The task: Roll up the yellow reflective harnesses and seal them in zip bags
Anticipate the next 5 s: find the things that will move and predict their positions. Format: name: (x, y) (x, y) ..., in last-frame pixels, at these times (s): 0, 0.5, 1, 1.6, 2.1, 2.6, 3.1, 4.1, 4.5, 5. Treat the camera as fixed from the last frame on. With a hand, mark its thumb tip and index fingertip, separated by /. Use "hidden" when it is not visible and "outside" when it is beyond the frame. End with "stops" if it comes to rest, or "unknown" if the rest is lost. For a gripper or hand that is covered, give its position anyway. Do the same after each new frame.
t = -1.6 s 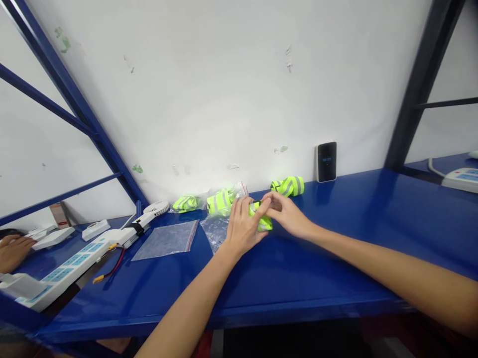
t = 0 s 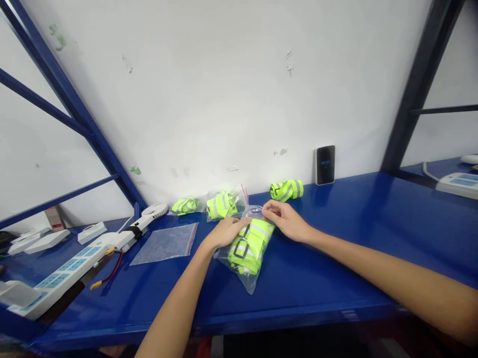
rolled yellow reflective harness: (250, 247) (251, 252) (265, 262) (283, 267) (281, 264) (284, 269) (283, 268) (282, 273) (278, 270) (276, 270)
clear zip bag: (247, 250) (250, 254) (265, 264) (284, 269) (282, 265) (286, 271) (285, 271) (284, 276) (281, 272) (278, 271)
left hand: (250, 219)/(246, 224) (252, 210)/(259, 221) (260, 222)/(265, 224) (262, 228)/(259, 229) (257, 222)/(254, 226) (260, 223)/(258, 226) (262, 225)/(260, 229) (264, 228)/(263, 232) (261, 225)/(262, 229) (257, 227)/(256, 234)
right hand: (263, 211)/(264, 216) (263, 210)/(264, 216) (270, 222)/(270, 229) (268, 224)/(267, 231) (268, 223)/(266, 226) (265, 225)/(267, 230) (264, 226)/(265, 229) (266, 229)/(273, 234) (261, 227)/(265, 232) (266, 227)/(266, 231)

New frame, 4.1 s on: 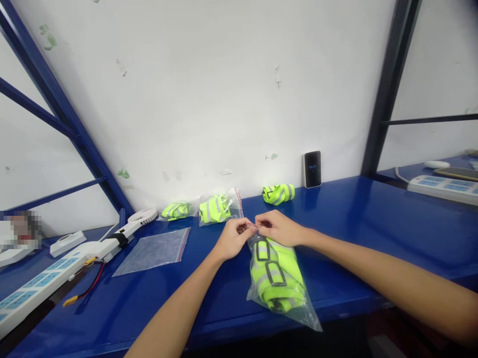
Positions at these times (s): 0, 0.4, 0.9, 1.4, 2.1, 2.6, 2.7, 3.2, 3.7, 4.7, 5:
rolled yellow reflective harness: (276, 273) (273, 271) (270, 271) (269, 270) (266, 268) (263, 270) (263, 268) (263, 271) (260, 275) (254, 273) (254, 274)
clear zip bag: (279, 276) (275, 273) (272, 273) (270, 272) (267, 269) (265, 271) (265, 269) (266, 272) (262, 276) (257, 274) (256, 276)
left hand: (258, 229)/(257, 233) (255, 227)/(256, 231) (251, 229)/(249, 236) (248, 233)/(248, 236) (252, 234)/(251, 237) (251, 231)/(250, 235) (250, 229)/(249, 234) (249, 232)/(250, 234) (252, 234)/(251, 237) (250, 235)/(248, 241) (251, 233)/(250, 237)
right hand: (259, 230)/(266, 235) (255, 229)/(259, 233) (260, 228)/(260, 233) (256, 231)/(254, 235) (259, 230)/(259, 235) (257, 229)/(254, 232) (256, 227)/(257, 233) (255, 231)/(256, 238) (253, 233)/(255, 239) (254, 231)/(256, 238) (252, 230)/(254, 235)

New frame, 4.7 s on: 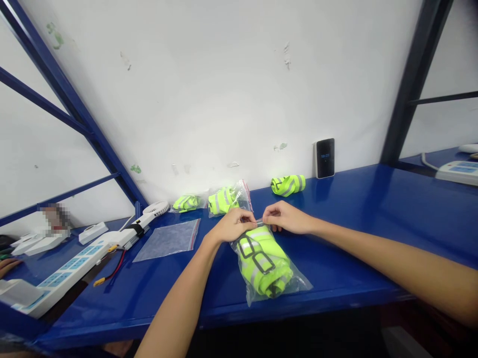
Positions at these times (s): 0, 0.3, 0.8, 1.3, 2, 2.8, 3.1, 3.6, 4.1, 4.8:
rolled yellow reflective harness: (264, 262) (264, 262) (265, 267) (233, 234) (228, 184) stops
clear zip bag: (266, 263) (265, 264) (267, 269) (234, 230) (230, 181) stops
yellow reflective harness with black buckle: (288, 185) (288, 185) (288, 185) (288, 185) (288, 185) (276, 230) (275, 231) (259, 231) (268, 245) (264, 252)
empty clear zip bag: (169, 240) (169, 240) (169, 240) (169, 240) (162, 251) (178, 256) stops
left hand: (259, 225)/(257, 231) (260, 223)/(259, 227) (260, 225)/(257, 229) (206, 195)/(211, 210) (212, 218)/(211, 224) (263, 230)/(269, 217) (258, 233)/(264, 216) (252, 222)/(247, 196) unknown
right hand: (263, 221)/(264, 228) (261, 220)/(263, 225) (263, 220)/(277, 225) (244, 190)/(248, 196) (298, 163)/(292, 168) (282, 234)/(260, 213) (287, 235)/(260, 208) (272, 219)/(259, 212) (262, 211)/(254, 192) (260, 220)/(257, 186)

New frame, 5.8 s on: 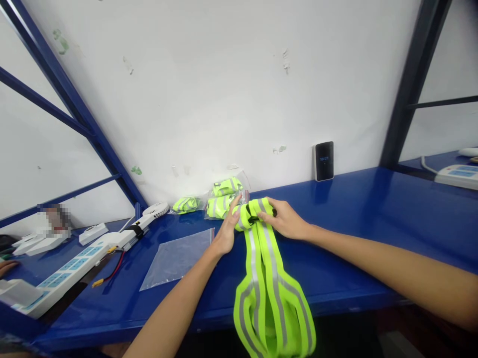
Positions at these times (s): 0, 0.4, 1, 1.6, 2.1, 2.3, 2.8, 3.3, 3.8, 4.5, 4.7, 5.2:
left hand: (236, 210)/(241, 195) (249, 228)/(252, 200) (242, 210)/(246, 216) (244, 218)/(250, 211) (248, 212)/(251, 219) (247, 212)/(250, 220) (252, 216)/(252, 215) (252, 216)/(253, 210) (251, 217)/(254, 210) (247, 218)/(252, 212) (247, 218)/(253, 211) (264, 224)/(263, 212)
right hand: (259, 213)/(255, 209) (261, 203)/(259, 197) (257, 212)/(250, 209) (258, 206)/(255, 209) (257, 211)/(257, 211) (258, 212)/(255, 209) (261, 211)/(256, 206) (265, 211)/(257, 204) (261, 216)/(254, 201) (258, 215)/(252, 208) (255, 217)/(251, 208) (262, 220)/(254, 208)

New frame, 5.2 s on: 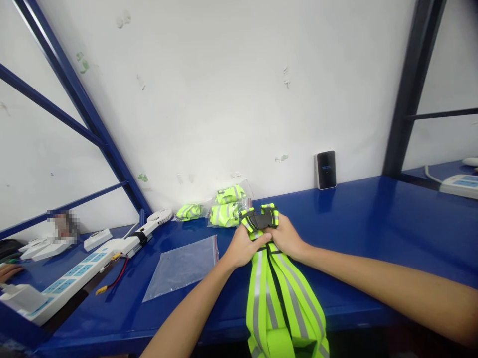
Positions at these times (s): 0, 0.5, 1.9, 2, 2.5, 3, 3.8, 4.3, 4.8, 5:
left hand: (268, 233)/(267, 220) (262, 225)/(263, 217) (256, 220)/(256, 215) (256, 221)/(256, 217) (257, 226)/(259, 218) (253, 229)/(258, 221) (255, 224)/(247, 205) (252, 221)/(246, 206) (252, 222)/(248, 208) (251, 221)/(248, 210)
right hand: (266, 228)/(257, 216) (259, 227)/(255, 214) (261, 224)/(260, 213) (262, 226)/(258, 213) (258, 237)/(257, 209) (260, 221)/(254, 215) (261, 219)/(257, 204) (261, 224)/(259, 202) (260, 227)/(254, 220) (259, 226)/(254, 219)

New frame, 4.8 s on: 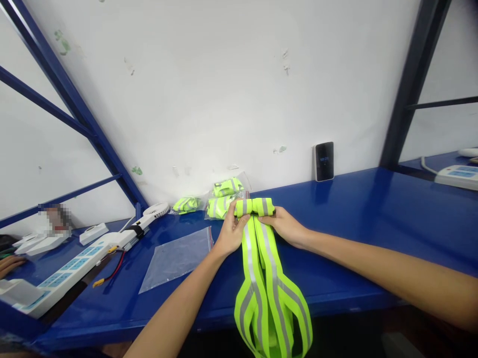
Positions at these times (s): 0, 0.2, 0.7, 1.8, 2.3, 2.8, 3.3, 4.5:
yellow reflective harness with black buckle: (265, 266) (265, 267) (262, 265) (263, 256) (267, 255) (265, 257) (255, 235) (258, 238)
left hand: (249, 214)/(245, 201) (248, 213)/(245, 202) (248, 221)/(246, 205) (249, 217)/(244, 206) (247, 213)/(244, 196) (251, 215)/(245, 202) (238, 205)/(229, 196) (236, 205)/(230, 198)
right hand: (257, 219)/(251, 213) (255, 218)/(251, 211) (258, 213)/(253, 202) (259, 205)/(253, 204) (260, 213)/(254, 202) (259, 222)/(253, 196) (259, 211)/(264, 212) (256, 215)/(253, 204)

